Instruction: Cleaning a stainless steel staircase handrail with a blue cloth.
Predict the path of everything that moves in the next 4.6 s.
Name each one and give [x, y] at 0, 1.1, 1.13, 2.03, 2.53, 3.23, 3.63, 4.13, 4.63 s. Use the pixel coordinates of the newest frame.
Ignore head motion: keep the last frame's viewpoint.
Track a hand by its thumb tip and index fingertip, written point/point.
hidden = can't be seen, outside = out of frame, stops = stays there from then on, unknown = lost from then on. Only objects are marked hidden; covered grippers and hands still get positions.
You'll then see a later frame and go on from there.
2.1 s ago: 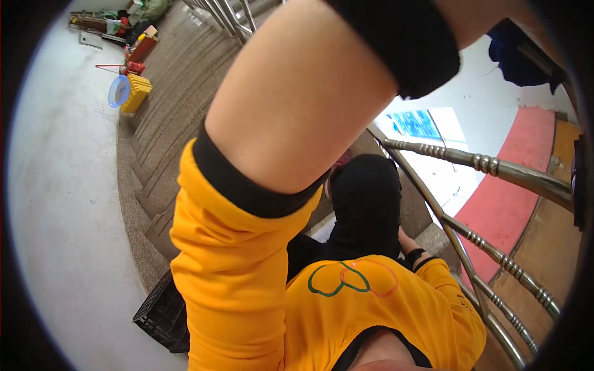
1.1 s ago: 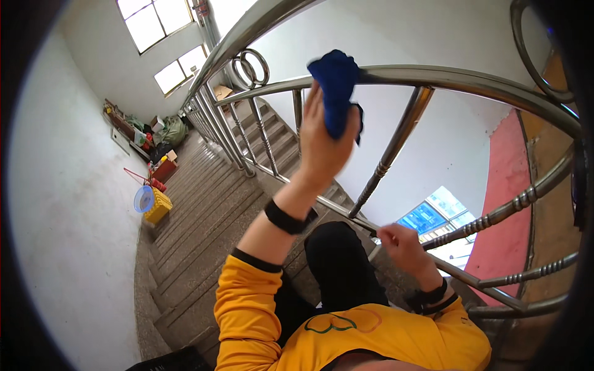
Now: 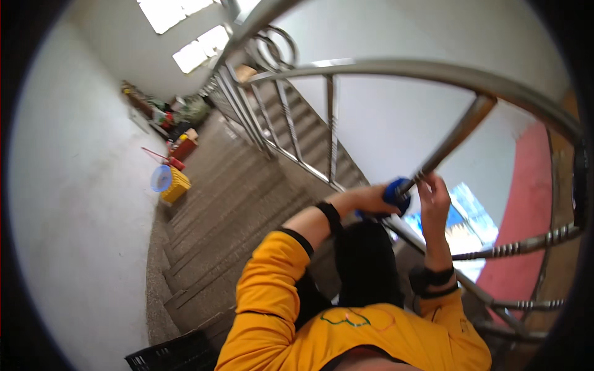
blue cloth: [394, 197] [451, 123] [443, 129] [317, 115] [334, 100] [334, 102] [335, 109] [334, 147] [332, 166]
left hand: [397, 215]/[401, 195] [466, 143]/[456, 129] [455, 152]/[445, 138] [322, 112]/[319, 111] [354, 111]/[337, 86] [350, 100]/[332, 90] [345, 113]/[341, 98] [340, 156]/[338, 134] [342, 171]/[334, 160]
right hand: [421, 182]/[421, 174] [452, 205]/[448, 196] [450, 205]/[446, 197] [353, 162]/[353, 154] [345, 172]/[349, 156] [371, 171]/[368, 166] [436, 162]/[444, 147] [421, 155]/[425, 169] [424, 152]/[426, 164]

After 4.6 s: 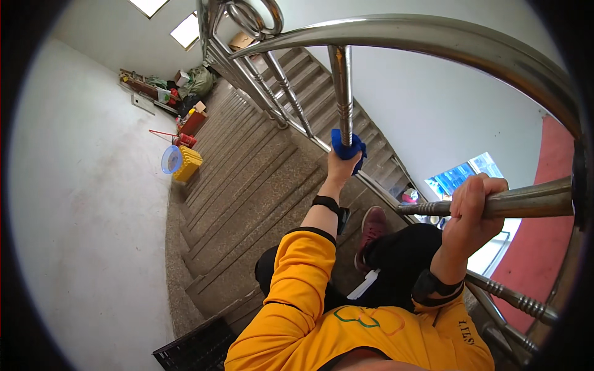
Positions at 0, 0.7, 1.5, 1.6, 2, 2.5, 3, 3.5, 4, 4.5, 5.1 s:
blue cloth: [348, 147] [344, 159] [339, 185] [344, 176] [384, 197] [354, 177] [381, 204] [353, 161] [317, 178] [321, 200] [356, 174]
left hand: [360, 155]/[351, 141] [358, 162]/[338, 162] [336, 176]/[341, 175] [336, 168]/[347, 170] [373, 189]/[392, 190] [353, 166]/[356, 169] [384, 191]/[383, 196] [355, 183]/[362, 156] [285, 176]/[327, 143] [302, 231]/[336, 173] [323, 193]/[332, 176]
right hand: [476, 175]/[475, 193] [474, 182]/[476, 199] [481, 175]/[480, 195] [480, 179]/[479, 197] [478, 181]/[475, 199] [474, 181]/[478, 195] [474, 173]/[478, 187] [456, 178]/[464, 189] [516, 227]/[527, 216] [335, 180]/[334, 166] [378, 161]/[376, 143]

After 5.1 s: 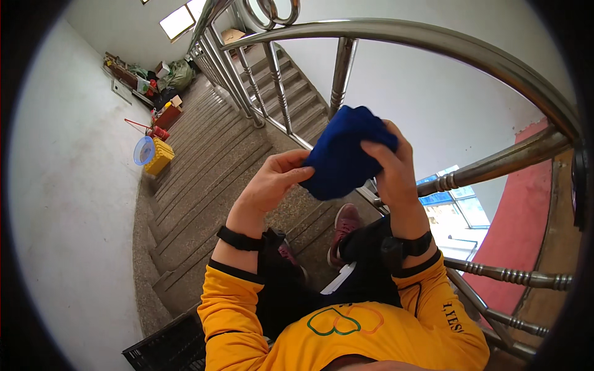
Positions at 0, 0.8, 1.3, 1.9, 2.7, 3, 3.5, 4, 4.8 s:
blue cloth: [346, 153] [321, 157] [326, 160] [344, 188] [329, 169] [330, 156] [323, 157] [311, 159] [306, 164]
left hand: [313, 170]/[320, 158] [317, 166]/[307, 139] [319, 166]/[312, 136] [313, 195]/[314, 169] [288, 176]/[288, 161] [293, 175]/[286, 156] [286, 165]/[286, 144] [272, 157]/[269, 143] [263, 156]/[267, 141]
right hand: [368, 140]/[366, 126] [336, 158]/[349, 140] [346, 153]/[352, 134] [377, 166]/[367, 152] [363, 145]/[361, 131] [374, 138]/[371, 125] [368, 140]/[365, 127] [363, 142]/[357, 132] [360, 155]/[348, 150]

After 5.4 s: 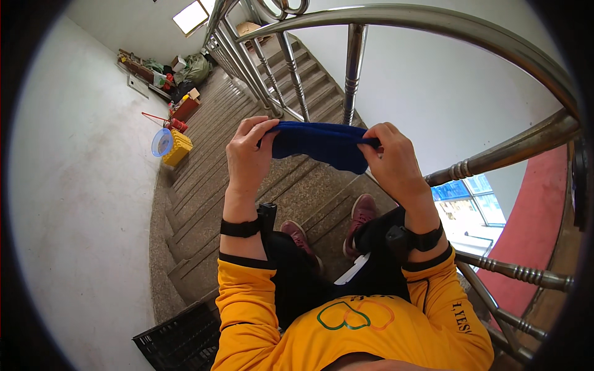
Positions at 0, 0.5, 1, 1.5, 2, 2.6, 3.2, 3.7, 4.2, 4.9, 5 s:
blue cloth: [322, 145] [320, 144] [320, 142] [352, 206] [352, 178] [331, 163] [344, 185] [357, 188] [365, 185] [352, 188] [358, 187]
left hand: [275, 132]/[276, 122] [271, 134]/[269, 126] [268, 148]/[269, 136] [317, 213]/[345, 213] [342, 180]/[343, 135] [328, 152]/[310, 137] [227, 214]/[235, 216] [281, 332]/[277, 335] [284, 336]/[281, 339] [280, 339]/[277, 343] [268, 328]/[266, 330]
right hand: [364, 145]/[369, 137] [372, 136]/[373, 126] [377, 142]/[376, 135] [361, 195]/[359, 195] [362, 159]/[349, 138] [345, 159]/[336, 141] [341, 183]/[330, 159] [358, 189]/[344, 154] [365, 184]/[351, 153] [351, 186]/[341, 158] [356, 189]/[345, 159]

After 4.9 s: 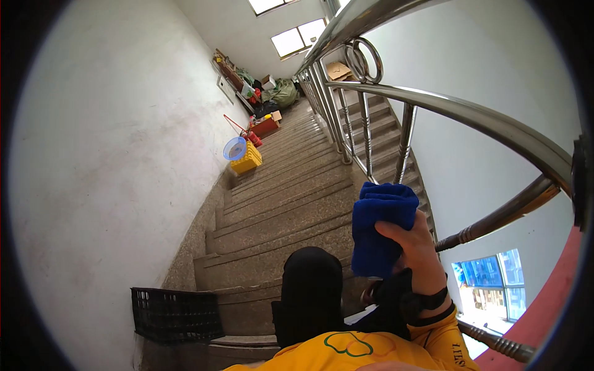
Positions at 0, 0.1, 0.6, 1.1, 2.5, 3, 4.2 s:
blue cloth: [381, 227] [384, 227] [373, 218] [381, 173] [413, 88] [426, 85] [454, 100]
left hand: [267, 351]/[262, 353] [263, 335]/[259, 336] [369, 240]/[379, 211] [377, 137]/[389, 136] [424, 75]/[412, 89] [438, 82]/[426, 90] [460, 81]/[441, 100]
right hand: [379, 224]/[380, 203] [381, 227]/[382, 204] [377, 211]/[380, 199] [489, 235]/[479, 237] [493, 212]/[489, 219] [494, 215]/[490, 221] [478, 213]/[482, 219]

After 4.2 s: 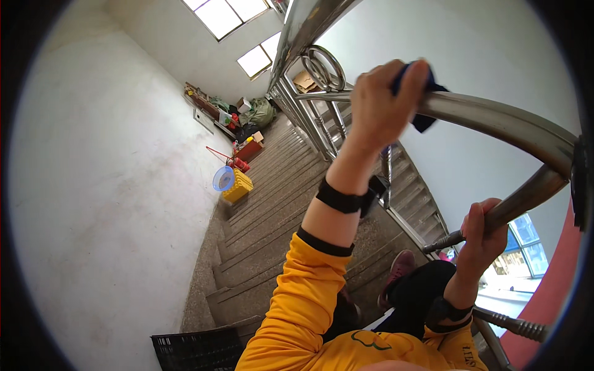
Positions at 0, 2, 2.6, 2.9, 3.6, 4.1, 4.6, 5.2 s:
blue cloth: [422, 93] [435, 86] [377, 87] [376, 86] [433, 86] [407, 77] [379, 94] [354, 177]
left hand: [424, 70]/[408, 96] [446, 81]/[428, 95] [369, 71]/[366, 89] [369, 70]/[367, 88] [451, 84]/[432, 95] [415, 91]/[395, 89] [358, 88]/[368, 108] [332, 163]/[353, 156]

